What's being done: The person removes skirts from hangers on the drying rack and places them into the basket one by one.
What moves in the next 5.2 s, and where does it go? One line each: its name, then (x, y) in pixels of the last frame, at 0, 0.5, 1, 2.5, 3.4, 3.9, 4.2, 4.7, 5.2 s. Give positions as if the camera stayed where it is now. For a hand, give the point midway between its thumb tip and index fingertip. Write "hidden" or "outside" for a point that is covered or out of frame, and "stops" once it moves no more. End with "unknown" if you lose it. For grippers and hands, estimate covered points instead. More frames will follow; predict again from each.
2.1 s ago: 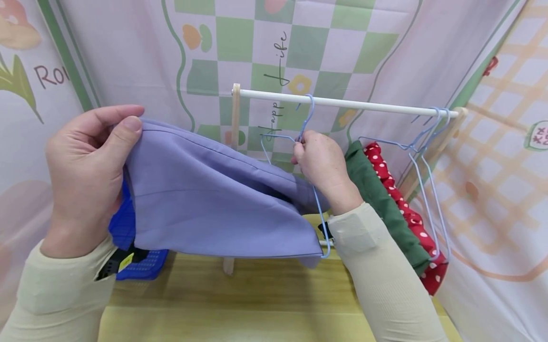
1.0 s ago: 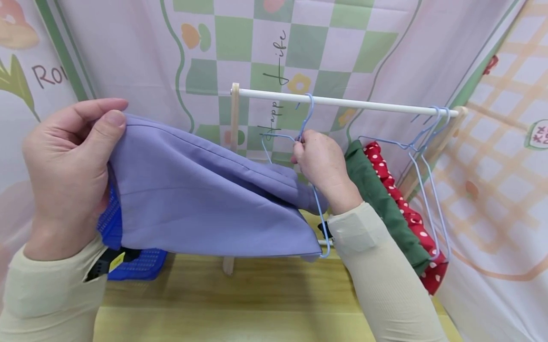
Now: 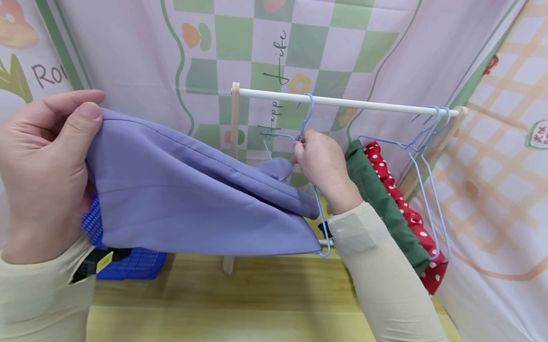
lavender skirt: (193, 193) (190, 197) (172, 218) (167, 215) (187, 228) (211, 229) (196, 219) (184, 231) (167, 241)
left hand: (110, 102) (109, 101) (117, 100) (189, 135) (194, 146) (205, 132) (203, 122) (203, 136) (202, 174)

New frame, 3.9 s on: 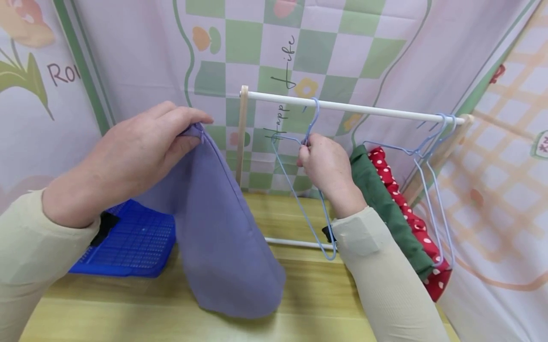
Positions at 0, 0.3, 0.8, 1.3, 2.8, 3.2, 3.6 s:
lavender skirt: (218, 228) (204, 217) (192, 229) (175, 239) (174, 199) (172, 174) (164, 166)
left hand: (215, 132) (214, 123) (213, 137) (211, 174) (180, 144) (176, 107) (154, 90)

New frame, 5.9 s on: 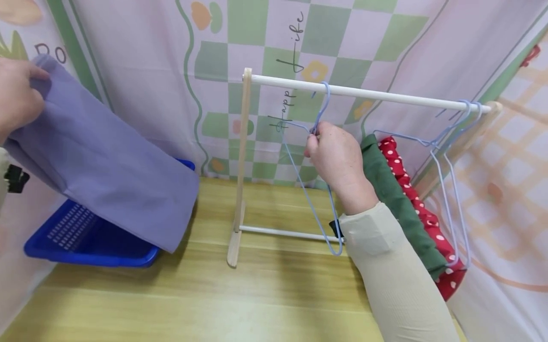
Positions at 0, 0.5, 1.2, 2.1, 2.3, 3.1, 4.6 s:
lavender skirt: (113, 183) (106, 185) (115, 212) (144, 221) (144, 224) (124, 209) (122, 229)

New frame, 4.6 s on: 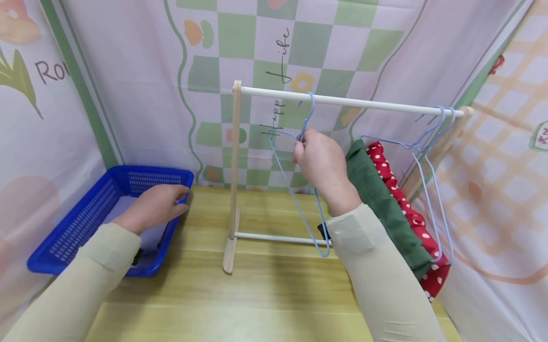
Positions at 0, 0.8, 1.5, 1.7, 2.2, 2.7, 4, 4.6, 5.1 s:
light blue wire hanger: (301, 176) (301, 176) (299, 175) (297, 175) (284, 174) (279, 175) (272, 170) (268, 173) (268, 173)
left hand: (201, 199) (241, 159) (253, 164) stops
right hand: (310, 147) (311, 147) (310, 147) (308, 147) (294, 146) (286, 145) (289, 137) (343, 136) (393, 139)

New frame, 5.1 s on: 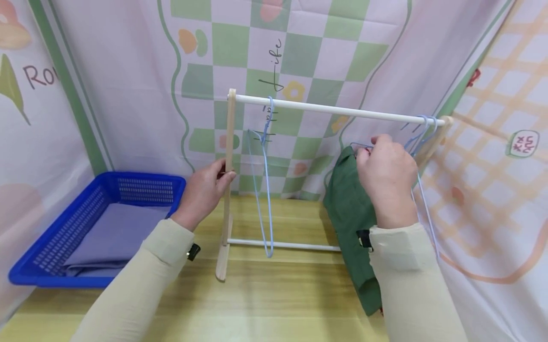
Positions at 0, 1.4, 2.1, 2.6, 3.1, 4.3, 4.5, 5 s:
light blue wire hanger: (399, 186) (396, 185) (386, 185) (380, 183) (377, 185) (362, 184) (361, 184) (356, 182)
dark green skirt: (354, 223) (357, 226) (355, 224) (351, 222) (349, 222) (340, 222) (339, 222) (334, 218)
right hand: (381, 145) (413, 164) (404, 159) (394, 157) (389, 158) (373, 160) (371, 161) (365, 159)

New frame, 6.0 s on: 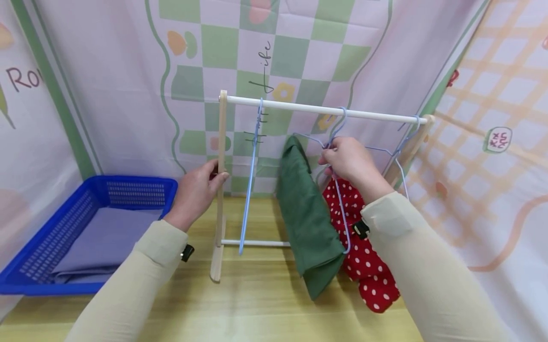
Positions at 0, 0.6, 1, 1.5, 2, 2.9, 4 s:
light blue wire hanger: (325, 177) (321, 177) (320, 177) (317, 177) (309, 177) (299, 177) (295, 178)
dark green skirt: (307, 216) (305, 216) (303, 216) (301, 217) (293, 217) (284, 219) (282, 220)
right hand: (334, 154) (330, 154) (328, 154) (324, 155) (317, 154) (307, 155) (302, 156)

